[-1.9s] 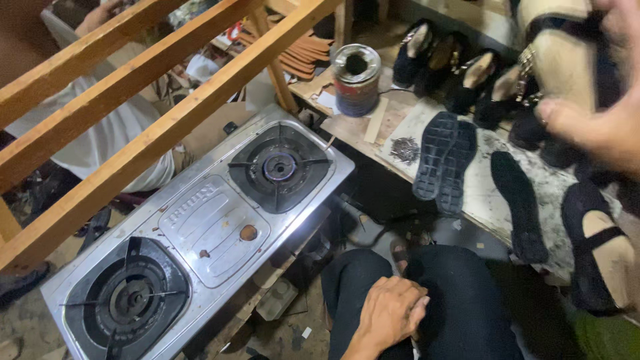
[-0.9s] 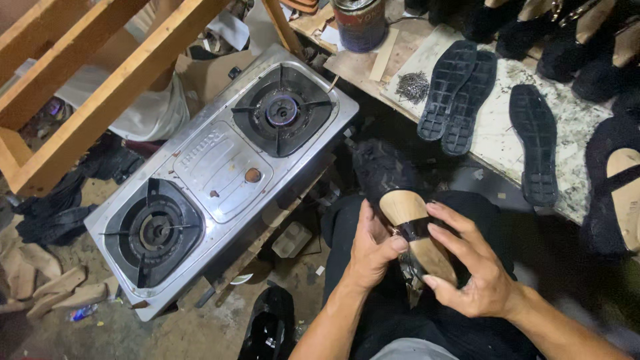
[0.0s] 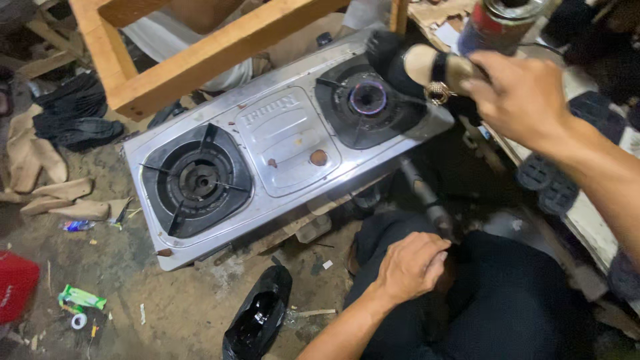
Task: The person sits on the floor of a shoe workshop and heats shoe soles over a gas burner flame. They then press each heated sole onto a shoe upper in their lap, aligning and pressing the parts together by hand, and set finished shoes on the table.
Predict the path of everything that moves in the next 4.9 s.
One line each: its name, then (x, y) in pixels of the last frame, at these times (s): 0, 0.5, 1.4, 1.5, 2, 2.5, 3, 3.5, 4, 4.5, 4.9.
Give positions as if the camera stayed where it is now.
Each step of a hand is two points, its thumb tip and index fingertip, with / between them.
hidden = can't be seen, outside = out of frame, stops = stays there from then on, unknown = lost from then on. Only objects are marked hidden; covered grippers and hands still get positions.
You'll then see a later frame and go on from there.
black strap shoe on wooden last: (425, 68) (348, 49) (358, 52) (339, 43) (365, 54) (455, 264) (455, 356) outside outside outside (441, 357)
black rubber sole: (555, 150) (555, 150) (555, 150) (555, 150) (555, 150) (555, 150) (555, 150) (555, 150) (555, 150) (552, 150) (585, 183)
black rubber sole: (580, 165) (580, 165) (580, 165) (580, 165) (580, 165) (580, 165) (580, 165) (580, 165) (580, 165) (580, 165) (597, 227)
left hand: (443, 256)/(446, 244) (425, 244)/(431, 233) (428, 245)/(434, 235) (426, 243)/(432, 233) (422, 252)/(435, 235) (429, 266)/(431, 216) outside/(474, 304) outside/(470, 320) outside/(509, 326) outside (463, 325)/(462, 276)
right hand: (467, 81)/(471, 62) (351, 41)/(357, 27) (397, 52)/(393, 33) (369, 43)/(367, 22) (405, 54)/(397, 33) (502, 281)/(484, 265) (519, 335)/(488, 313) (511, 343)/(485, 337) (553, 328)/(545, 306) (523, 218)/(531, 191) outside

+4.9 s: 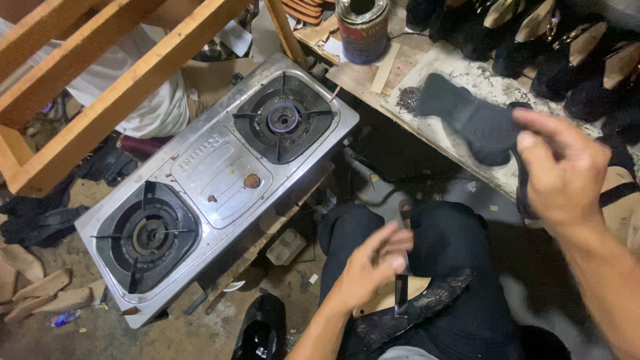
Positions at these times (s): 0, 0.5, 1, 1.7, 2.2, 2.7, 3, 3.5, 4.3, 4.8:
black rubber sole: (468, 115) (379, 212) (325, 248) (321, 246) (319, 259) (334, 257) (340, 242) (343, 225) (240, 109) (258, 85)
black rubber sole: (490, 148) hidden hidden hidden (373, 187) (448, 176) (458, 97) (458, 104) stops
left hand: (398, 263)/(395, 225) (381, 206)/(386, 186) (344, 238)/(343, 222) (331, 257)/(328, 243) (342, 242)/(336, 229) (363, 239)/(359, 232) (357, 236)/(357, 221) (360, 226)/(365, 209) (374, 214)/(372, 199) (374, 217)/(373, 203)
right hand: (526, 138)/(520, 119) (454, 206)/(450, 185) (403, 192)/(400, 187) (353, 200)/(341, 194) (388, 189)/(383, 183) (466, 163)/(473, 141) (453, 131)/(457, 106) (371, 247)/(366, 222) (238, 115)/(244, 106) (254, 100)/(266, 91)

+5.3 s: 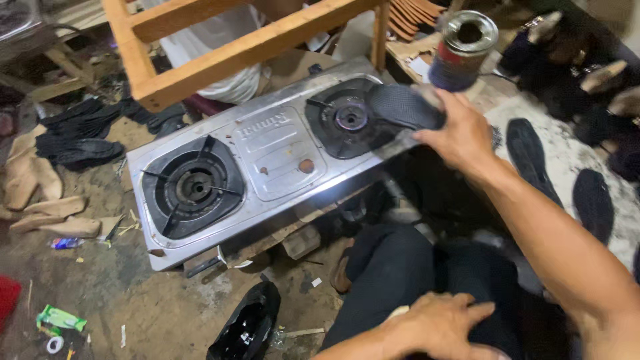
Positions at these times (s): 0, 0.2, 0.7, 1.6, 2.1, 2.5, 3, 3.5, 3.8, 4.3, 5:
black strap shoe on wooden last: (410, 325) (413, 338) (409, 349) outside outside outside outside outside outside outside (406, 352)
black rubber sole: (408, 107) (515, 201) outside outside outside outside outside outside outside outside outside
left hand: (488, 353)/(484, 300) (477, 354)/(480, 294) (428, 335)/(447, 309) outside/(444, 344) outside outside outside outside outside outside (455, 355)/(449, 337)
right hand: (418, 136)/(433, 95) (502, 210)/(513, 198) outside outside outside outside outside outside outside outside outside/(468, 345)

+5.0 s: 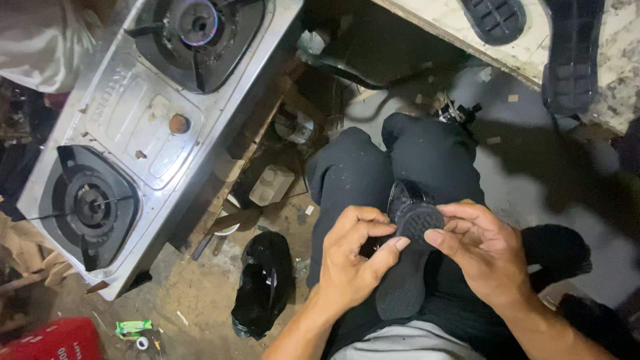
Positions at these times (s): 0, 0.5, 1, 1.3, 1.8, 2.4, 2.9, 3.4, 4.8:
black strap shoe on wooden last: (408, 225) (408, 250) (381, 291) (386, 302) (367, 315) (356, 322) (359, 317) (365, 327) (388, 335)
black rubber sole: (408, 262) (409, 281) (399, 327) (395, 324) (379, 346) (360, 352) (362, 342) (374, 348) (397, 352)
left hand: (405, 242)/(394, 224) (419, 280)/(407, 220) (392, 320)/(375, 272) (398, 333)/(383, 292) (359, 345)/(350, 324) (346, 349)/(330, 333) (344, 350)/(328, 331) outside/(336, 328) outside/(394, 318)
right hand: (433, 237)/(439, 211) (433, 265)/(440, 241) (408, 323)/(411, 296) (410, 328)/(411, 302) (383, 348)/(383, 329) (374, 347)/(382, 336) (388, 338)/(402, 330) (395, 351)/(396, 311) (408, 352)/(407, 313)

